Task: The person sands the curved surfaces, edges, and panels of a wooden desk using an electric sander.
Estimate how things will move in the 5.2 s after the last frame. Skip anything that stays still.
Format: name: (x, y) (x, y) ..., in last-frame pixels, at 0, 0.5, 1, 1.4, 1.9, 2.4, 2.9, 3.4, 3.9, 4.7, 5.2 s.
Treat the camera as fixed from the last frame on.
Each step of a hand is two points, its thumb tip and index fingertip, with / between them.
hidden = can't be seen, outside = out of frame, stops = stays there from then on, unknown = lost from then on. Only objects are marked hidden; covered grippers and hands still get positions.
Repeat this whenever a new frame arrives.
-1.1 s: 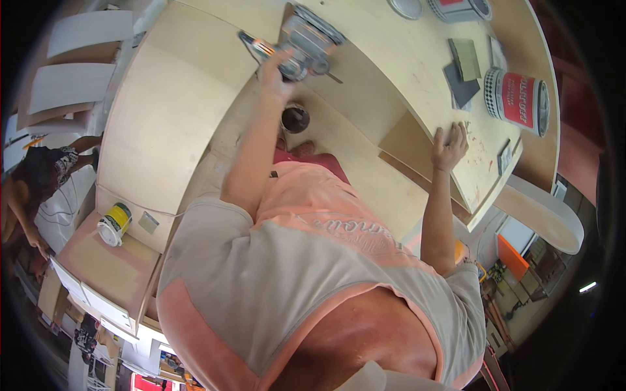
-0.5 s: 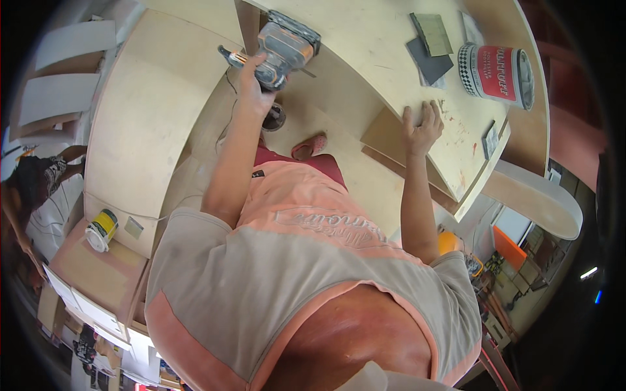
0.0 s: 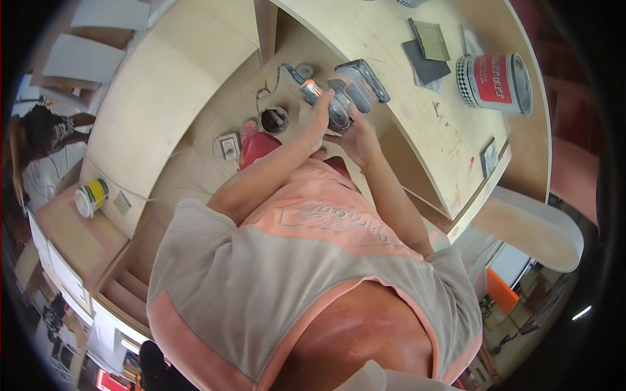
gray and orange electric sander: (348, 94) (304, 47) (349, 84) (330, 60) (345, 80) (325, 58) (325, 59) (392, 124) (391, 127) (391, 120) (431, 163)
left hand: (328, 90)/(327, 92) (278, 40)/(295, 51) (278, 68)/(287, 77) outside outside outside outside outside outside outside outside
right hand: (348, 109)/(334, 103) (278, 61)/(298, 61) (333, 90)/(345, 108) (296, 55)/(330, 86) (328, 75)/(346, 111) (299, 53)/(324, 85) (295, 60)/(326, 84) (372, 120)/(390, 152) (369, 121)/(390, 151) (365, 114)/(391, 143) (436, 179)/(454, 192)

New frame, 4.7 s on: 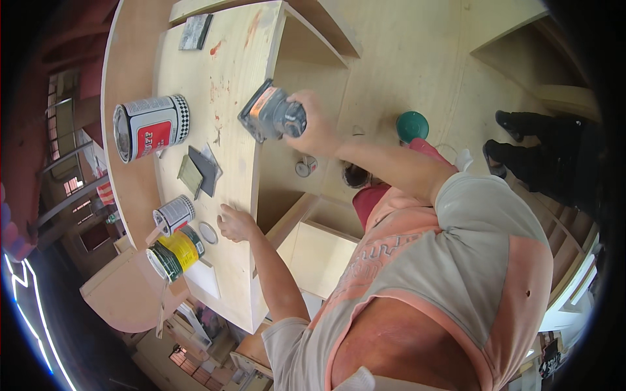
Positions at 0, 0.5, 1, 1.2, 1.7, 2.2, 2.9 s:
gray and orange electric sander: (272, 114) (270, 53) (236, 152) (249, 108) (252, 118) (253, 192) (264, 240)
left hand: (222, 206)/(219, 218) (225, 202)/(224, 214) (230, 198)/(227, 207) (234, 194)/(228, 205) (278, 148)/(234, 160) (270, 180)/(247, 211) (271, 237)/(278, 253)
right hand: (286, 134)/(290, 98) (275, 38)/(268, 8) (255, 159)/(224, 141) (258, 110)/(233, 82) (244, 122)/(220, 98) (229, 109)/(217, 106) (243, 92)/(226, 84)

